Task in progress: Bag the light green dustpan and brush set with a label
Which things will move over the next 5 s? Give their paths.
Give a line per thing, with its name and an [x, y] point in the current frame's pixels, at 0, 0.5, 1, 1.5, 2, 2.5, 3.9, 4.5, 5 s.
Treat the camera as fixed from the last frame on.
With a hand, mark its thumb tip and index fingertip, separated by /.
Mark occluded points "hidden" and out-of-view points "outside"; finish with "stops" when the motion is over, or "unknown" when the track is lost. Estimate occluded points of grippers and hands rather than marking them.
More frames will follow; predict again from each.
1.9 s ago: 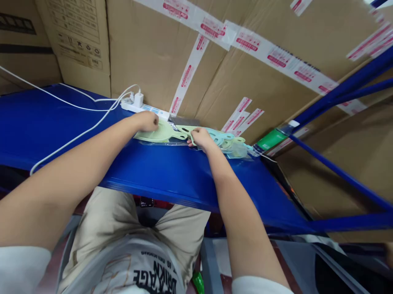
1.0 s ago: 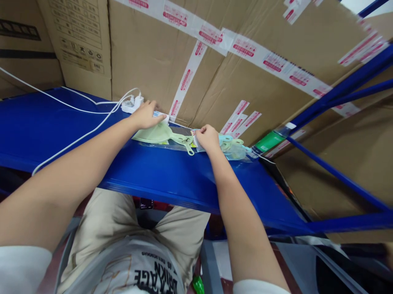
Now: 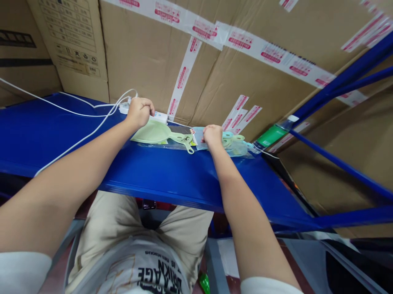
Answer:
light green dustpan: [156, 132] [156, 132] [156, 132] [157, 134] [158, 132] [154, 136] [152, 141] stops
light green hand brush: [182, 141] [182, 140] [180, 141] [179, 139] [180, 133] [173, 120] [155, 133] stops
left hand: [148, 111]/[153, 116] [152, 114]/[154, 118] [164, 116]/[156, 101] [159, 117]/[157, 119] [158, 118]/[156, 120] [158, 116]/[155, 120] [147, 128]/[144, 127] [151, 131]/[146, 129] [151, 121]/[148, 118]
right hand: [203, 134]/[197, 132] [188, 139]/[185, 140] [183, 143]/[187, 141] [185, 144]/[186, 139] [188, 136]/[187, 135] [189, 129]/[189, 124] [168, 142]/[168, 139] [170, 140]/[171, 137] [171, 137]/[171, 138]

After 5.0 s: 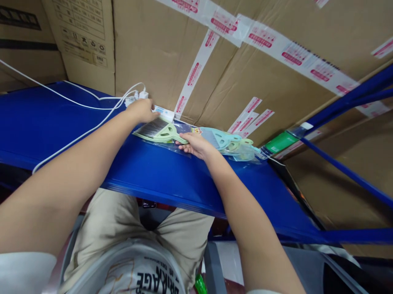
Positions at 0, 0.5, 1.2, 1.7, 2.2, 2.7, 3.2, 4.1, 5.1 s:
light green dustpan: [160, 136] [165, 121] [174, 114] [175, 111] [175, 112] [176, 109] [158, 96] [158, 93] [161, 97]
light green hand brush: [163, 131] [169, 120] [174, 119] [176, 115] [176, 115] [177, 113] [161, 99] [161, 98] [163, 101]
clear plastic bag: [168, 145] [168, 145] [168, 145] [168, 145] [168, 145] [168, 145] [168, 145] [174, 136] [207, 120]
left hand: [158, 117]/[154, 114] [161, 102]/[156, 110] [171, 112]/[172, 111] [169, 106]/[171, 106] [168, 108]/[170, 106] [171, 99]/[170, 107] [153, 95]/[153, 94] [154, 95]/[152, 93] [155, 98]/[157, 94]
right hand: [177, 136]/[177, 137] [185, 129]/[184, 127] [186, 126]/[189, 126] [191, 125]/[192, 123] [195, 132]/[194, 119] [197, 132]/[197, 118] [189, 133]/[192, 134] [187, 139]/[188, 135] [219, 118]/[223, 114]

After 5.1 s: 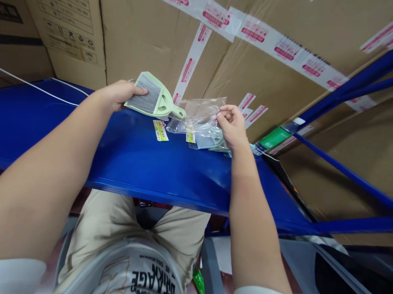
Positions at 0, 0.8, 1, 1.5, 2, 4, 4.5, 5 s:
light green dustpan: [154, 95] [170, 99] [170, 98] [169, 101] [173, 109] [192, 116] [191, 117] [188, 120]
light green hand brush: [157, 99] [172, 102] [173, 101] [172, 104] [175, 112] [194, 117] [193, 119] [190, 122]
clear plastic bag: [198, 116] [193, 111] [191, 110] [189, 112] [184, 117] [188, 116] [187, 117] [186, 120]
left hand: [147, 96]/[150, 92] [161, 99]/[163, 96] [161, 97]/[163, 94] [162, 100]/[161, 98] [166, 106]/[165, 101] unknown
right hand: [213, 115]/[217, 111] [208, 113]/[209, 112] [204, 114]/[207, 113] [200, 116]/[205, 115] [199, 119]/[203, 120] [221, 122]/[217, 121] [220, 123]/[215, 122] [217, 123]/[213, 121]

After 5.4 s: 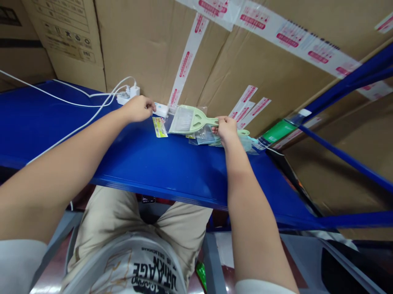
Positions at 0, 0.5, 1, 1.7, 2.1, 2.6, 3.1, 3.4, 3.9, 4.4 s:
light green dustpan: [189, 119] [194, 119] [195, 120] [195, 122] [195, 122] [189, 124] [181, 137] [172, 142] stops
light green hand brush: [191, 121] [196, 121] [197, 122] [197, 123] [197, 124] [191, 126] [182, 138] [172, 144] stops
clear plastic bag: [185, 119] [189, 119] [189, 120] [190, 122] [189, 123] [182, 124] [176, 138] [165, 139] stops
yellow and white label: [160, 127] [161, 127] [161, 127] [161, 126] [161, 126] [151, 111] [153, 124] [151, 125] stops
left hand: [152, 114]/[155, 114] [166, 131]/[160, 118] [163, 131]/[163, 119] unknown
right hand: [218, 122]/[213, 118] [222, 122]/[218, 118] [223, 122]/[218, 119] [223, 123]/[219, 120] [223, 123]/[218, 121] [217, 122]/[213, 121] [204, 129]/[202, 131] [167, 131]/[172, 127] [165, 140]/[165, 133] [169, 138]/[165, 133]

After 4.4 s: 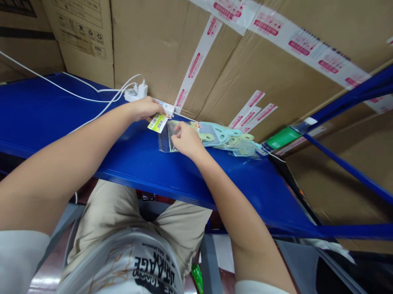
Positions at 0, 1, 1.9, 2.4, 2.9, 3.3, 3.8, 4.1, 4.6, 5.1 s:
yellow and white label: [158, 123] [153, 130] [172, 133] [160, 136] [157, 139] [162, 136] [170, 136] [171, 137] [171, 130] [168, 129]
left hand: [165, 118]/[169, 113] [162, 131]/[165, 133] [174, 135]/[176, 127] [174, 132]/[173, 116] [168, 135]/[170, 120] [169, 134]/[172, 123] [175, 128]/[172, 117] [172, 134]/[174, 119] [170, 126]/[171, 112] [169, 125]/[171, 111]

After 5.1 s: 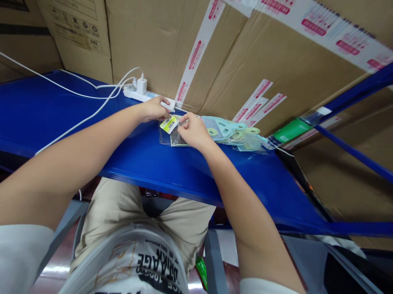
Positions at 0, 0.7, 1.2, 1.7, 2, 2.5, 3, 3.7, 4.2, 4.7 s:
light green dustpan: [177, 137] [177, 137] [189, 132] [189, 132] [188, 127] [189, 116] stops
light green hand brush: [178, 139] [178, 139] [190, 134] [190, 132] [190, 129] [189, 120] stops
clear plastic bag: [172, 135] [172, 134] [183, 134] [182, 134] [181, 130] [182, 119] stops
yellow and white label: [170, 124] [176, 131] [180, 132] [180, 130] [180, 125] [179, 114] [179, 114] [180, 117] stops
left hand: [170, 120]/[172, 106] [176, 129]/[175, 111] [176, 132]/[178, 112] [176, 130]/[177, 113] [176, 126]/[176, 108] [176, 115]/[173, 94] [176, 111]/[174, 96] [177, 116]/[174, 96] [175, 117]/[175, 98] [175, 118]/[180, 105]
right hand: [178, 130]/[177, 125] [177, 129]/[176, 124] [208, 124]/[207, 126] [200, 123]/[199, 131] [200, 119]/[199, 131] [198, 110]/[199, 127] stops

